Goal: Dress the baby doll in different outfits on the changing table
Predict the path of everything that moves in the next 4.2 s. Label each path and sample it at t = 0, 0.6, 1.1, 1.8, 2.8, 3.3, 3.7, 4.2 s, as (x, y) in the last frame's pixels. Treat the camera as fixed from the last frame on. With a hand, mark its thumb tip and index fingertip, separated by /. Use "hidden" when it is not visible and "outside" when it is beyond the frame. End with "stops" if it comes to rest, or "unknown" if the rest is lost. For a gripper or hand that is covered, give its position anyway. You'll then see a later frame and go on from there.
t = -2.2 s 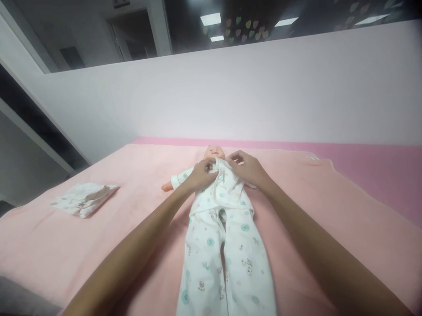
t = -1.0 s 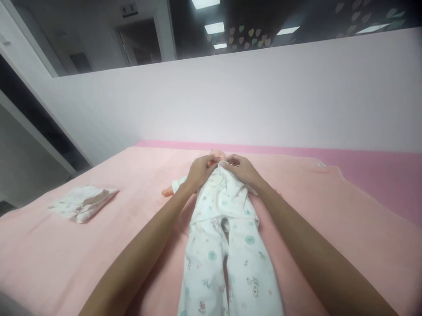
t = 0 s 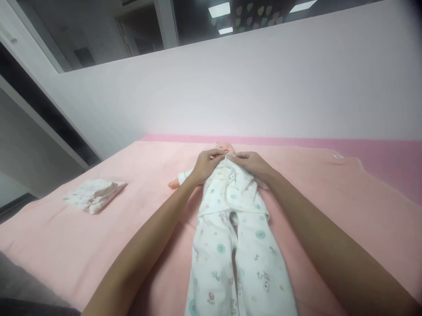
left hand: (226, 155)/(229, 155) (230, 154)/(229, 158) (231, 155)/(228, 155) (229, 155)/(224, 151) (228, 159)/(222, 154) (219, 168)/(219, 166) (222, 177)/(230, 169) (226, 189)/(227, 170)
right hand: (229, 157)/(229, 161) (228, 160)/(229, 160) (229, 161)/(230, 159) (230, 157)/(231, 156) (229, 158)/(230, 158) (240, 165)/(240, 163) (236, 206)/(234, 180) (262, 211)/(234, 197)

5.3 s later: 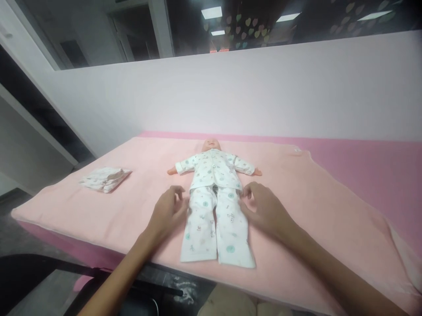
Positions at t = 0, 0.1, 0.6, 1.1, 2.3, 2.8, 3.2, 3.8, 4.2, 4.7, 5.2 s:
left hand: (186, 200)/(184, 195) (183, 220)/(182, 213) (177, 260)/(180, 255) (178, 284)/(180, 282) (214, 255)/(220, 239) (201, 232)/(204, 234) (208, 245)/(217, 227) (215, 213)/(213, 212) (212, 210)/(215, 212) (211, 215)/(214, 211) (208, 212)/(212, 210)
right hand: (242, 202)/(247, 200) (239, 228)/(242, 224) (216, 256)/(214, 262) (242, 273)/(244, 266) (248, 275)/(236, 244) (229, 246)/(235, 239) (226, 239)/(217, 225) (222, 233)/(217, 218) (224, 224)/(222, 222) (224, 221)/(220, 213) (235, 189)/(232, 195)

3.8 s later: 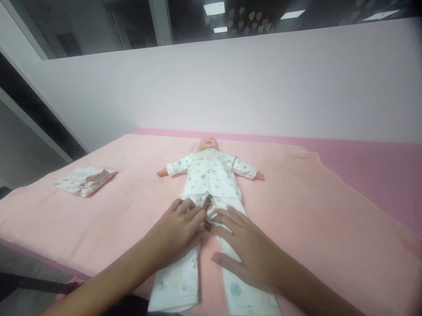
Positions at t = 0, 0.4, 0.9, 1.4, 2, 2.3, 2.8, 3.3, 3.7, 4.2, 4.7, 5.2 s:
left hand: (207, 231)/(204, 229) (203, 226)/(207, 229) (202, 233)/(206, 228) (197, 231)/(203, 229) (206, 175)/(202, 177) (205, 175)/(203, 177) (207, 173)/(204, 178) (206, 172)/(204, 178) (206, 171)/(203, 176) (207, 157)/(203, 162) stops
right hand: (214, 261)/(209, 238) (217, 248)/(215, 244) (218, 243)/(212, 232) (232, 203)/(229, 209) (210, 174)/(212, 179) (209, 174)/(211, 179) (206, 175)/(212, 179) (207, 175)/(215, 173) (207, 174)/(216, 173) (205, 159)/(213, 165) stops

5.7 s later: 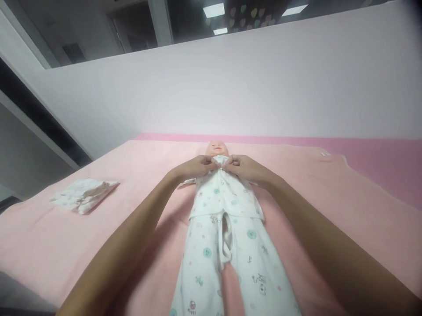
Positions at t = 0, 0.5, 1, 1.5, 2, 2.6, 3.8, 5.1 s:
right hand: (221, 168)/(228, 172) (222, 167)/(228, 171) (221, 168)/(227, 171) (223, 166)/(225, 169) (222, 167)/(223, 169) (223, 168)/(225, 168) (224, 161)/(227, 163) (219, 159)/(222, 160)

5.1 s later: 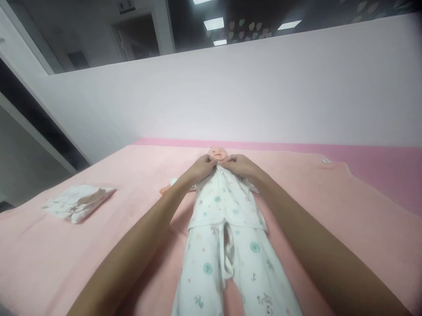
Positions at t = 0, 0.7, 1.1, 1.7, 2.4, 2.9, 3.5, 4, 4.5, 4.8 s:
white patterned baby shirt: (224, 194) (223, 194) (223, 195) (223, 194) (219, 185) stops
white patterned baby pants: (228, 267) (228, 267) (228, 267) (228, 267) (228, 267) (228, 267) (230, 278) (234, 313) outside outside
right hand: (219, 166)/(223, 166) (219, 165)/(221, 167) (219, 163)/(220, 168) (221, 176)/(227, 181) (282, 192)/(298, 205) (278, 201)/(280, 190) (238, 212)/(253, 207) (253, 265)/(258, 241) outside/(256, 241) outside/(264, 271)

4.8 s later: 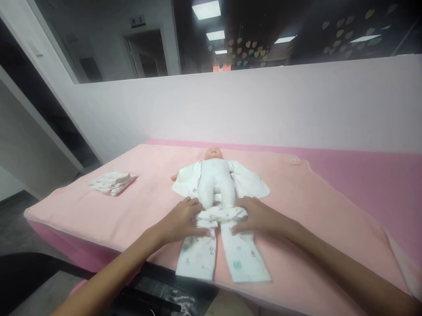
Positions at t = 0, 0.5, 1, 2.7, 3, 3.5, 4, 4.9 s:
white patterned baby pants: (221, 238) (221, 241) (223, 243) (256, 220) (257, 228) (256, 237) (263, 243) (258, 252)
left hand: (214, 238)/(199, 222) (208, 261)/(200, 232) (209, 259)/(200, 238) (218, 139)/(210, 127) (228, 141)/(199, 151) (227, 141)/(208, 148) (218, 160)/(216, 147) (235, 187)/(228, 178)
right hand: (234, 235)/(236, 212) (245, 259)/(237, 220) (240, 256)/(235, 224) (280, 149)/(286, 150) (281, 152)/(285, 151) (296, 161)/(283, 151) (311, 166)/(293, 160) (332, 249)/(295, 223)

